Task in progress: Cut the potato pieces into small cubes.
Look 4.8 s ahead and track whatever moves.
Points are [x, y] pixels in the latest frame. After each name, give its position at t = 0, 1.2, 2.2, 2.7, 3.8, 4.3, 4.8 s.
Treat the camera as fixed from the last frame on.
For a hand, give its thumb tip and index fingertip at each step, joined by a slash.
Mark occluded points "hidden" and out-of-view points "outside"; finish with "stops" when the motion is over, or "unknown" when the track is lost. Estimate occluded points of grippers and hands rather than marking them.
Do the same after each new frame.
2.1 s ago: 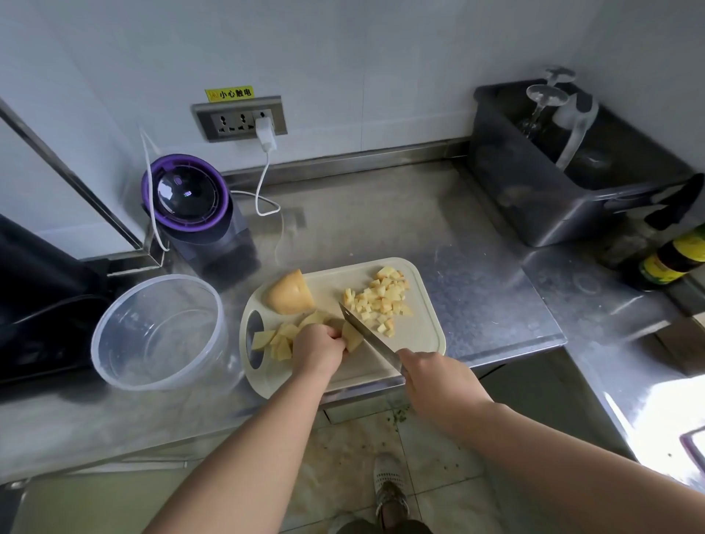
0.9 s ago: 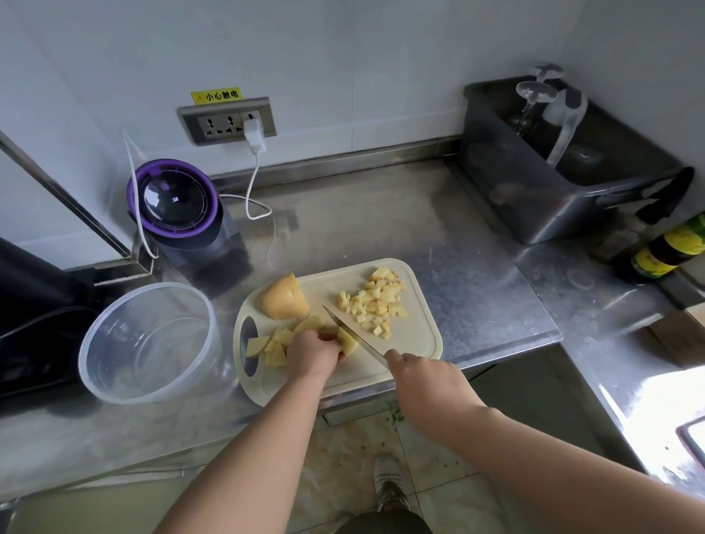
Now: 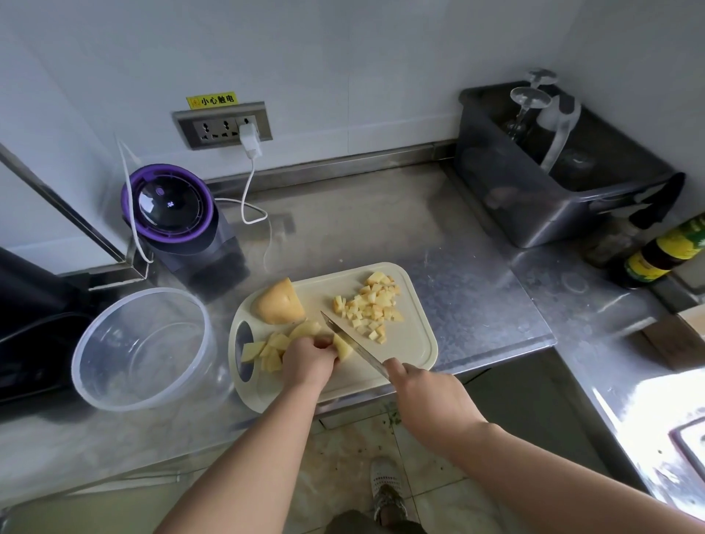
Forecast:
steel kitchen knife: [366, 355] [376, 356] [362, 358] [360, 363] [367, 359] [368, 363] [384, 340]
left hand: [337, 343]/[340, 347] [363, 313]/[356, 328] [339, 350]/[340, 354] [336, 352]/[337, 348] [315, 338]/[310, 324] [352, 317]/[349, 332] [303, 287]/[322, 283]
right hand: [421, 387]/[396, 370] [430, 378]/[400, 359] [418, 392]/[392, 376] [413, 394]/[387, 377] [426, 394]/[400, 378] [426, 394]/[396, 368] [426, 365]/[411, 356]

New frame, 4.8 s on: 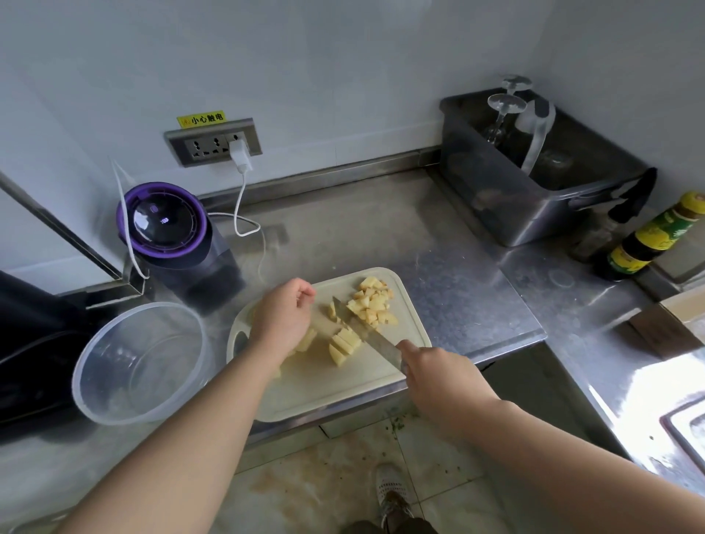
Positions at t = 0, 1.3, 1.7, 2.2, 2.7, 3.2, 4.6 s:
steel kitchen knife: [378, 342] [385, 338] [381, 338] [371, 349] [369, 359] [361, 357] [366, 353]
left hand: [297, 295]/[315, 290] [341, 356]/[349, 328] [341, 356]/[345, 335] [345, 352]/[328, 332] [335, 356]/[327, 336] [330, 351]/[326, 346] [337, 352]/[326, 340]
right hand: [419, 364]/[405, 356] [417, 360]/[413, 358] [414, 360]/[407, 356] [415, 371]/[402, 367] [411, 385]/[395, 376] [412, 383]/[391, 372] [415, 378]/[398, 370]

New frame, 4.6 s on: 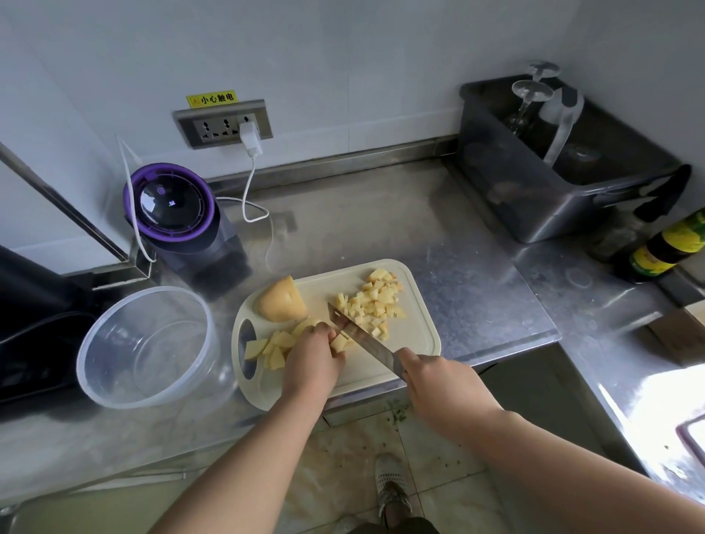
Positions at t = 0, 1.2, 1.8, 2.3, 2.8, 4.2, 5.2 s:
steel kitchen knife: [373, 347] [383, 332] [381, 344] [382, 340] [367, 353] [366, 350] [350, 346]
stack of potato slices: [339, 341] [347, 327] hidden hidden hidden hidden hidden
stack of potato slices: [304, 326] hidden [310, 329] [331, 337] [330, 350] [333, 341] [335, 344]
left hand: [343, 344]/[333, 331] [342, 329]/[340, 328] [306, 328]/[310, 315] [332, 337]/[333, 322] [331, 354]/[325, 327] [327, 343]/[323, 330] [318, 369]/[320, 361]
right hand: [423, 376]/[406, 366] [425, 356]/[414, 351] [420, 363]/[413, 363] [419, 360]/[417, 363] [415, 376]/[402, 376] [422, 372]/[394, 361] [409, 371]/[383, 363]

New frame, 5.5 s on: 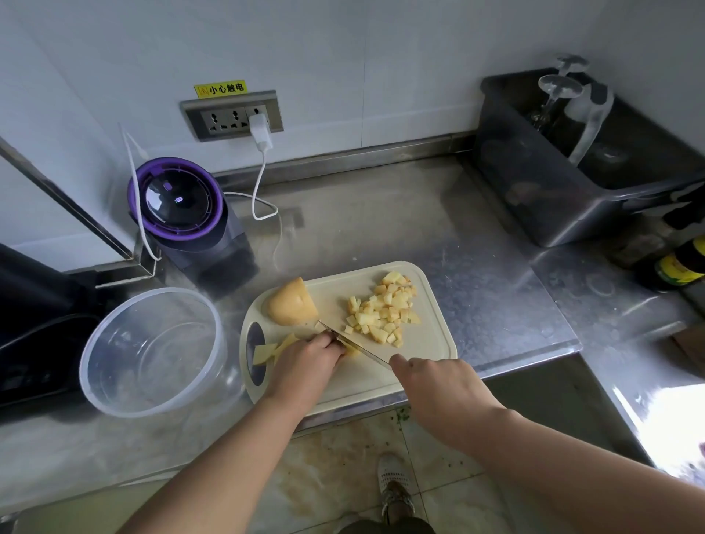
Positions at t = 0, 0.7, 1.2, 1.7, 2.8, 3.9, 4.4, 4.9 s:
steel kitchen knife: [367, 352] [365, 355] [367, 351] [365, 361] [384, 340] [410, 372] [402, 373] [421, 343]
stack of potato slices: [348, 349] [348, 349] [345, 349] [343, 340] [342, 343] [364, 352] [359, 350] [366, 343]
left hand: [331, 369]/[333, 362] [330, 369]/[330, 363] [312, 376]/[328, 364] [313, 377]/[328, 364] [347, 351]/[334, 326] [369, 355]/[360, 357] [369, 357]/[360, 356] [377, 345]/[367, 323]
right hand: [428, 376]/[400, 364] [420, 385]/[394, 369] [418, 376]/[396, 362] [425, 387]/[399, 373] [420, 365]/[414, 361] [463, 396]/[446, 387] [471, 405]/[438, 384] [458, 370]/[455, 369]

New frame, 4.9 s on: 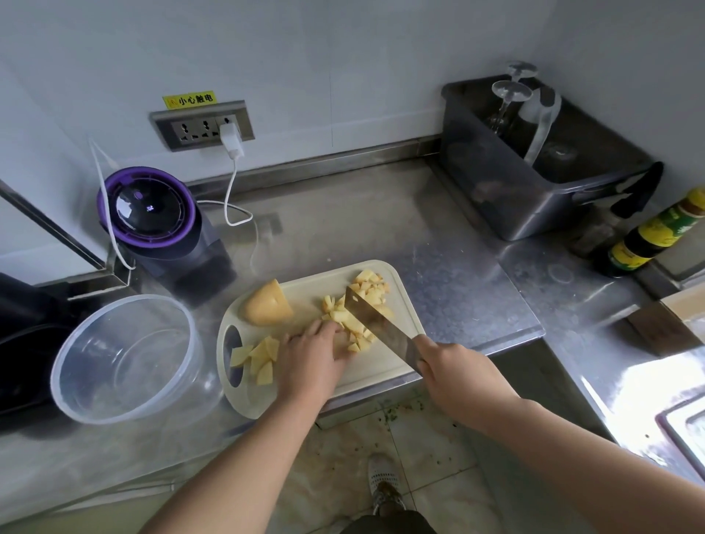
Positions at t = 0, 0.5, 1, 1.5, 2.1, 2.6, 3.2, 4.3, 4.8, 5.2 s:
steel kitchen knife: [391, 335] [383, 340] [358, 354] [347, 358] [340, 362] [346, 360] [339, 370] [362, 352] [359, 344] [350, 343]
stack of potato slices: [340, 339] [323, 340] [323, 349] [320, 350] [318, 353] [318, 354] [318, 352] hidden hidden hidden
loose potato slices: [261, 358] [261, 358] [261, 358] [261, 358] [261, 358] [261, 358] [261, 358] [269, 354] [273, 342] [263, 354]
left hand: [351, 340]/[341, 320] [318, 343]/[322, 323] [323, 350]/[314, 342] [316, 350]/[310, 341] [317, 353]/[312, 347] [318, 353]/[311, 345] [308, 356]/[306, 353] [253, 337]/[252, 326] [281, 338]/[270, 333] [251, 342]/[248, 339]
right hand: [427, 358]/[423, 357] [416, 359]/[416, 360] [410, 383]/[389, 377] [403, 394]/[379, 380] [401, 399]/[375, 380] [400, 392]/[377, 377] [395, 404]/[366, 383] [405, 372]/[394, 374] [397, 361]/[393, 368] [387, 360]/[385, 366]

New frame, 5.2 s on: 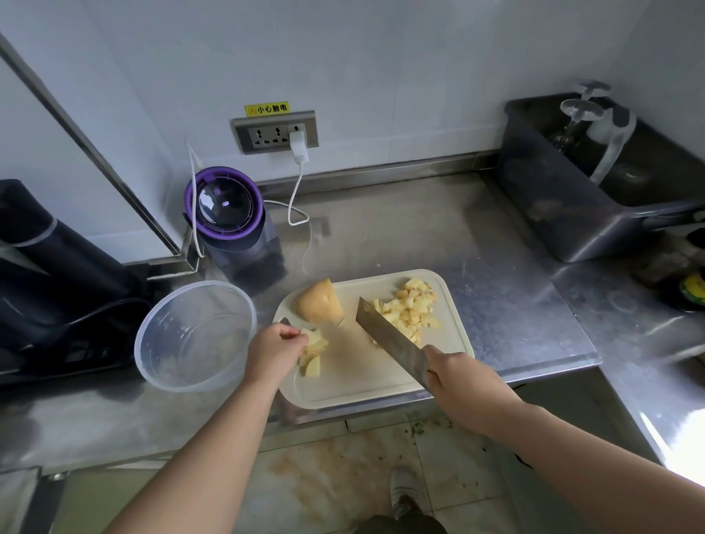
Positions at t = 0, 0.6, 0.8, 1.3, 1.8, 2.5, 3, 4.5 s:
steel kitchen knife: [399, 347] [402, 351] [404, 350] [409, 352] [402, 353] [410, 352] [404, 362] [394, 365]
loose potato slices: [312, 348] [317, 345] [320, 346] [352, 362] [352, 359] [353, 359] [354, 359] [359, 344]
left hand: [303, 335]/[300, 332] [321, 339]/[312, 321] [323, 349]/[317, 328] [356, 356]/[359, 346] [317, 367]/[306, 357] [350, 346]/[340, 339] [354, 363]/[354, 341] [355, 342]/[358, 344]
right hand: [435, 367]/[433, 373] [437, 371]/[435, 376] [436, 369]/[434, 373] [444, 371]/[443, 377] [435, 370]/[434, 374] [444, 371]/[443, 377] [445, 381]/[437, 383] [442, 403]/[425, 394]

